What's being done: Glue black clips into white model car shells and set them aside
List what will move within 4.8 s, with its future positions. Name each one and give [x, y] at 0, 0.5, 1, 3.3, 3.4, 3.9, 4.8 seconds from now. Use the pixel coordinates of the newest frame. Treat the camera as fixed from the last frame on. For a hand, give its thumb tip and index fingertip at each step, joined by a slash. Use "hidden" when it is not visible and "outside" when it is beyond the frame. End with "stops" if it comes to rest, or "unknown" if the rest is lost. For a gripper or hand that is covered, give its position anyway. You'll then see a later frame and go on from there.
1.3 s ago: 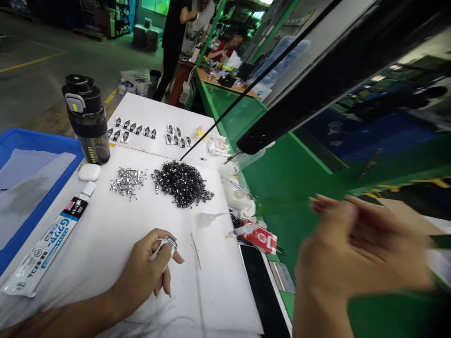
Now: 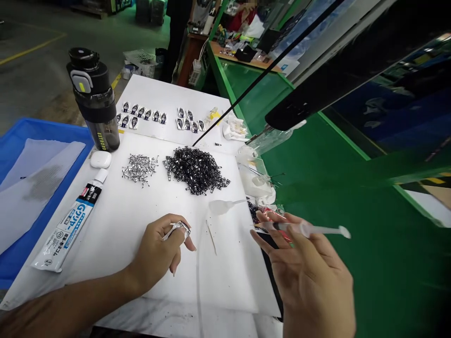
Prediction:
white model car shell: [178, 232] [187, 242] [191, 243] stops
clear syringe with orange tip: [300, 228] [258, 233] [237, 234] hidden [257, 255] [253, 256] [255, 259]
left hand: [187, 227]/[188, 233] [193, 222]/[198, 220] [193, 225]/[196, 215] [194, 226]/[200, 217] [194, 229]/[202, 220] [193, 232]/[204, 226] [193, 230]/[205, 223]
right hand: [284, 217]/[281, 217] [320, 203]/[241, 229] [274, 212]/[230, 234] unknown

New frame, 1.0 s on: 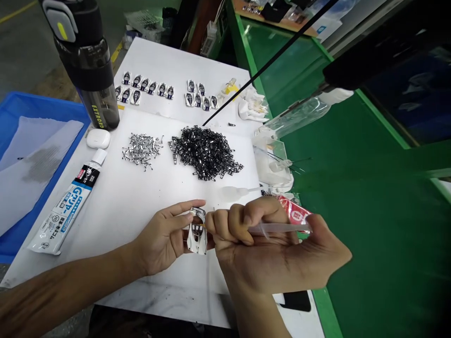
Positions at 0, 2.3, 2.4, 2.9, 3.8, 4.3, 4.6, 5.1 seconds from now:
clear syringe with orange tip: [259, 228] hidden [276, 249] [269, 249] [270, 251] [281, 240] [287, 233] [298, 223]
left hand: [202, 213]/[205, 203] [203, 215]/[210, 205] [203, 218]/[212, 209] [201, 222]/[214, 215] [201, 220]/[215, 211] [199, 213]/[208, 205] [199, 210]/[208, 205] [202, 217]/[208, 213]

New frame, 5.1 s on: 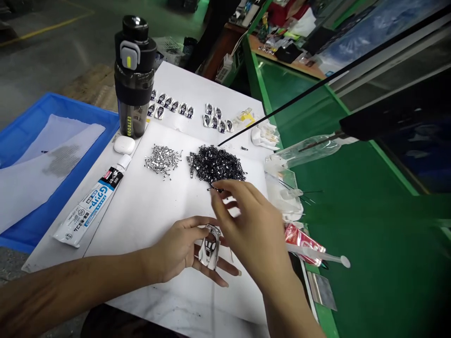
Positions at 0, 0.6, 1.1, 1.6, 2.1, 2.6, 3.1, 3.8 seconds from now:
white model car shell: [210, 247] [208, 248] [206, 225] [205, 222] [209, 220] [223, 233] [236, 248] [220, 234]
small black clip: hidden [195, 176] [223, 204] [209, 221] [210, 218] [221, 229] [237, 245] [220, 230]
left hand: [220, 232]/[224, 229] [219, 235]/[222, 235] [206, 207]/[210, 197] [204, 210]/[204, 198] [206, 207]/[198, 197] [220, 233]/[214, 225] [224, 253]/[229, 247] [216, 235]/[211, 229]
right hand: [213, 189]/[209, 184] [192, 177]/[192, 178] [225, 211]/[228, 207] [216, 231]/[211, 225] [220, 236]/[216, 218] [223, 233]/[232, 231] [237, 248]/[242, 225] [223, 234]/[227, 214]

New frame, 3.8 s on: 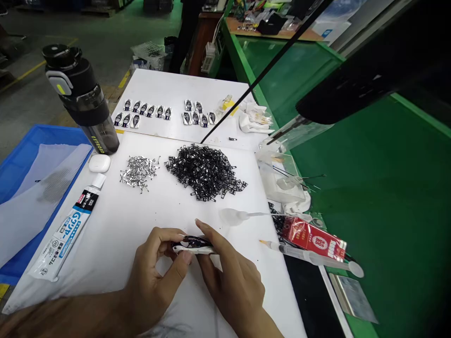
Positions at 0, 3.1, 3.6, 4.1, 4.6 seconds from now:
white model car shell: [195, 247] [196, 265] [187, 270] [166, 232] [174, 247]
tiny silver part: hidden hidden [145, 187] [185, 218] [186, 227]
left hand: [188, 248]/[184, 242] [213, 234]/[198, 236] [220, 264]/[209, 259] [182, 238]/[190, 217] [187, 233]/[187, 225]
right hand: [203, 244]/[199, 222] [241, 330]/[219, 301] [153, 188]/[149, 191] [184, 224]/[189, 220] [194, 236]/[194, 229]

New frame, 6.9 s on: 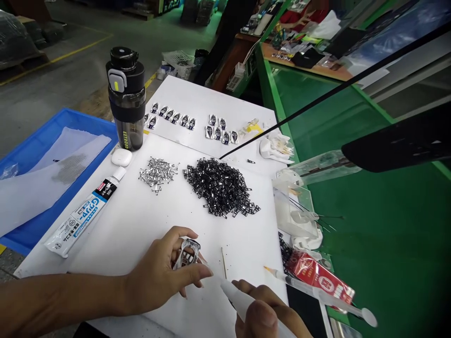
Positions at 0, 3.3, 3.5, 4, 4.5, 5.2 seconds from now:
white model car shell: [187, 256] [192, 268] [194, 266] [194, 270] [195, 273] [202, 282]
left hand: [213, 269]/[199, 241] [213, 270]/[204, 248] [212, 268]/[204, 248] [213, 266]/[203, 248] [212, 258]/[210, 247] [214, 263]/[215, 249]

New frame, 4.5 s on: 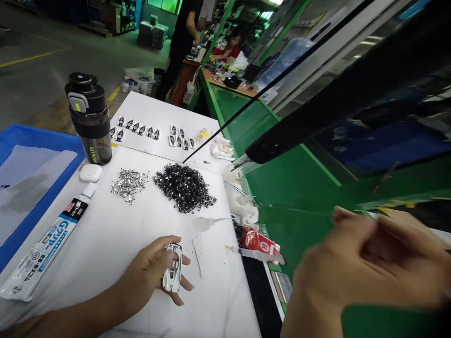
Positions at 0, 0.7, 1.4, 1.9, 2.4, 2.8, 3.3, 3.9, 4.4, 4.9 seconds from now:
white model car shell: [172, 268] [178, 274] [178, 271] [176, 270] [177, 271] [178, 271] [178, 268] [178, 266] [179, 271] [179, 270]
clear syringe with orange tip: [255, 254] [255, 254] [277, 263] [225, 271] [222, 271] [224, 275] [224, 275] [290, 306] [242, 278] [229, 274]

